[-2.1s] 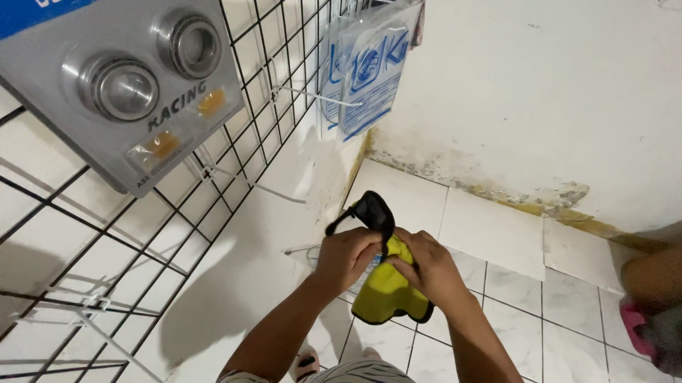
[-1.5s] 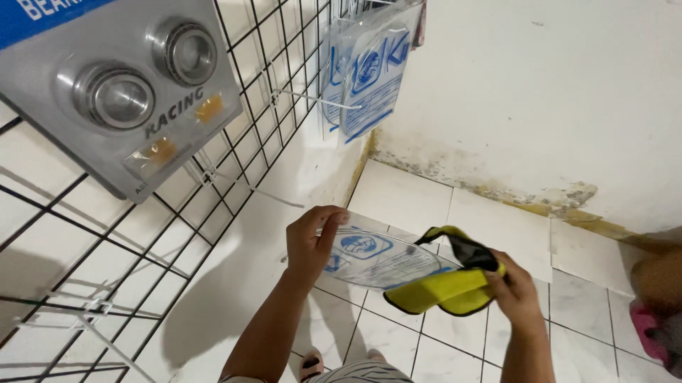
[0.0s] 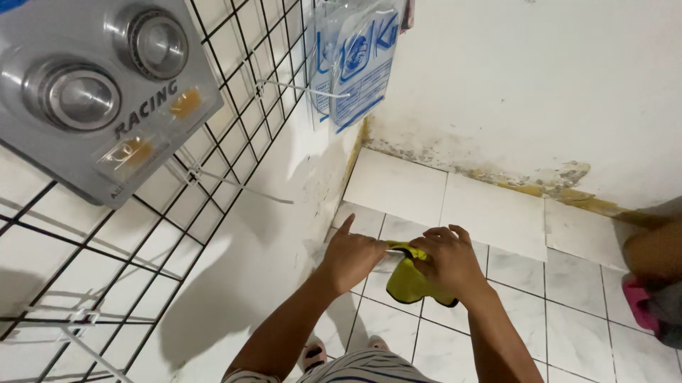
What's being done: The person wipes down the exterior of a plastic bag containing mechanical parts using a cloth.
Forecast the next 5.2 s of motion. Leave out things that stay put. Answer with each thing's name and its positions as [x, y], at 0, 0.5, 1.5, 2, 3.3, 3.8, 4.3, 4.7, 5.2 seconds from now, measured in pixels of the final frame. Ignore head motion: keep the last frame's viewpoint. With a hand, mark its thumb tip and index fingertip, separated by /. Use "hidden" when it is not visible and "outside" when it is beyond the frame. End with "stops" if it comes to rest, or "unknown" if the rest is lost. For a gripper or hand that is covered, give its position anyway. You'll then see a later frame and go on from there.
yellow and grey cloth: [410, 276] [420, 266] [445, 245] [399, 250] [376, 263] [377, 239] [404, 262] [415, 256] [428, 240]
clear blue-printed plastic bag with cable: [384, 259] [366, 258] [366, 238] [357, 236] hidden [362, 251] [356, 254] [381, 247] [380, 231]
left hand: [382, 251]/[382, 248] [356, 252]/[356, 249] [335, 233]/[337, 231] [330, 234]/[332, 232] [371, 231]/[375, 227] [364, 235]/[366, 234] [337, 224]/[326, 193] [379, 238]/[380, 234] [359, 230]/[363, 228]
right hand: [415, 263]/[412, 248] [442, 255]/[436, 240] [462, 232]/[463, 207] [413, 234]/[431, 221] [384, 246]/[379, 207] [376, 258]/[373, 216] [409, 242]/[405, 214] [426, 238]/[422, 210] [447, 222]/[456, 197]

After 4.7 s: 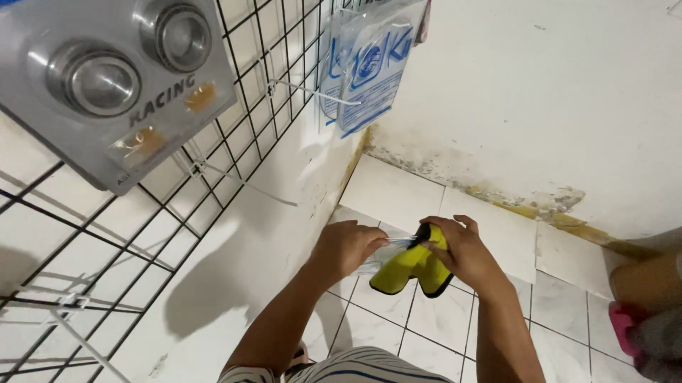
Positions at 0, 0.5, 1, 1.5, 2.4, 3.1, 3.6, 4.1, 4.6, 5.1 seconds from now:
yellow and grey cloth: [415, 265] [428, 250] [390, 261] [382, 279] [403, 283] [381, 275] [394, 262] [410, 260] [398, 274] [371, 278]
clear blue-printed plastic bag with cable: [382, 253] [382, 237] [367, 239] [313, 268] [363, 266] [352, 253] [368, 251] [352, 262] [364, 261] [299, 291]
left hand: [381, 244]/[381, 240] [361, 234]/[365, 232] [367, 240]/[369, 218] [388, 247]/[395, 241] [346, 237]/[348, 236] [336, 227]/[336, 221] [369, 243]/[370, 240] [346, 250]/[351, 247] [359, 267]/[360, 237] [369, 248]/[371, 237]
right hand: [427, 248]/[425, 220] [449, 234]/[460, 210] [401, 252]/[405, 229] [390, 265]/[405, 229] [415, 257]/[417, 230] [402, 246]/[401, 223] [398, 248]/[389, 222] [439, 228]/[434, 205] [400, 248]/[403, 220] [373, 259]/[375, 227]

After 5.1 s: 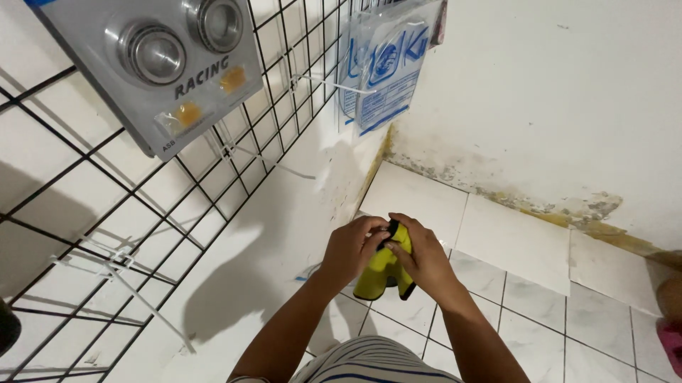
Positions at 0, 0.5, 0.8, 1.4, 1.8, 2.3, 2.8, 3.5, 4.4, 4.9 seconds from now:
yellow and grey cloth: [386, 265] [416, 257] [386, 263] [419, 255] [431, 246] [428, 248] [421, 254] [399, 256] [437, 246] [448, 249]
clear blue-printed plastic bag with cable: [315, 276] [367, 247] [363, 243] [355, 241] [364, 235] [366, 232] [368, 233] [361, 261] [378, 226] [385, 228]
left hand: [384, 235]/[386, 225] [361, 222]/[361, 213] [364, 230]/[365, 221] [316, 211]/[318, 206] [313, 206]/[315, 201] [307, 206]/[309, 201] [303, 200]/[304, 184] [383, 219]/[383, 217] [309, 199]/[278, 187] [331, 224]/[344, 206]
right hand: [388, 247]/[390, 215] [415, 240]/[418, 207] [390, 242]/[397, 211] [434, 230]/[440, 206] [460, 223]/[462, 197] [459, 219]/[453, 199] [420, 233]/[430, 206] [398, 246]/[405, 216] [451, 240]/[459, 220] [436, 259]/[444, 258]

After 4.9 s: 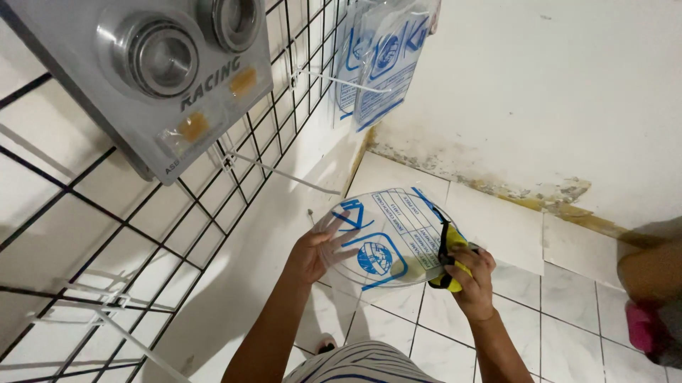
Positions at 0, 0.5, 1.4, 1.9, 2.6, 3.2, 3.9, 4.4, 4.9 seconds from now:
yellow and grey cloth: [452, 259] [434, 299] [408, 277] [379, 263] [380, 263] [378, 277] [413, 293] [450, 268] [472, 244]
clear blue-printed plastic bag with cable: [386, 238] [391, 233] [404, 218] [395, 223] [387, 232] [409, 208] [400, 198] [413, 231] [429, 261]
left hand: [329, 236]/[339, 214] [347, 254]/[348, 224] [363, 264]/[372, 218] [360, 271]/[366, 222] [355, 273]/[363, 214] [363, 262]/[356, 197] [366, 264]/[343, 199] [379, 284]/[365, 221] [401, 306]/[418, 271]
right hand: [439, 269]/[449, 269] [440, 274]/[458, 250] [376, 245]/[366, 240] [372, 281]/[371, 260] [378, 222]/[374, 208] [378, 268]/[369, 254] [412, 273]/[404, 260] [452, 241]/[447, 224] [476, 223]/[472, 201]

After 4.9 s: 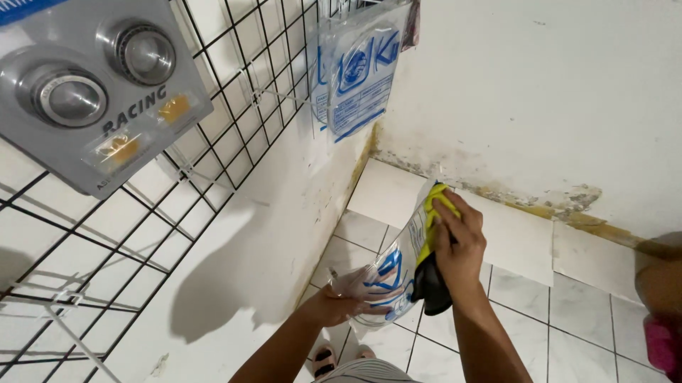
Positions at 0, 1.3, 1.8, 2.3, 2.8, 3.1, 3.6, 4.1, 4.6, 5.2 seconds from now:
yellow and grey cloth: [433, 247] [433, 256] [437, 250] [434, 251] [403, 292] [404, 283] [446, 257] [411, 257] [474, 230] [422, 294]
clear blue-printed plastic bag with cable: [394, 264] [398, 265] [396, 258] [393, 261] [385, 235] [385, 219] [400, 252] [389, 275] [387, 267] [377, 297]
left hand: [364, 308]/[383, 273] [355, 302]/[379, 279] [364, 294]/[384, 272] [362, 292]/[379, 267] [352, 288]/[359, 238] [359, 272]/[351, 218] [370, 291]/[369, 232] [379, 299]/[387, 255] [362, 290]/[370, 256] [363, 305]/[393, 276]
right hand: [438, 225]/[433, 203] [443, 228]/[442, 212] [442, 228]/[438, 210] [436, 225]/[432, 209] [420, 254]/[414, 236] [406, 278]/[399, 262] [456, 250]/[459, 233] [404, 244]/[403, 226] [499, 228]/[491, 215] [400, 282]/[399, 247]

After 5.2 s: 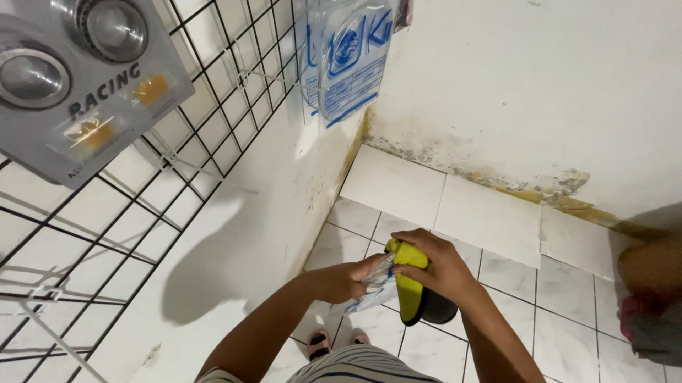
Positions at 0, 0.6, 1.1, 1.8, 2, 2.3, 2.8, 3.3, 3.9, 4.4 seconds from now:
yellow and grey cloth: [418, 282] [425, 272] [430, 280] [385, 250] [401, 242] [422, 210] [390, 241] [412, 226] [446, 239] [397, 269]
clear blue-printed plastic bag with cable: [373, 285] [381, 251] [385, 259] [405, 208] [415, 205] [385, 247] [405, 204] [383, 271] [379, 277] [389, 230]
left hand: [358, 293]/[388, 264] [348, 227]/[355, 212] [341, 221]/[361, 202] [364, 238]/[384, 205] [369, 246]/[390, 216] [358, 248]/[386, 222] [357, 227]/[374, 201] [366, 256]/[391, 229] [345, 256]/[375, 235] [345, 223]/[372, 197]
right hand: [396, 270]/[395, 235] [456, 227]/[458, 217] [455, 229]/[457, 217] [374, 265]/[383, 231] [390, 242]/[402, 209] [438, 193]/[440, 169] [371, 296]/[362, 256] [403, 259]/[398, 222] [438, 217]/[447, 204] [394, 283]/[410, 242]

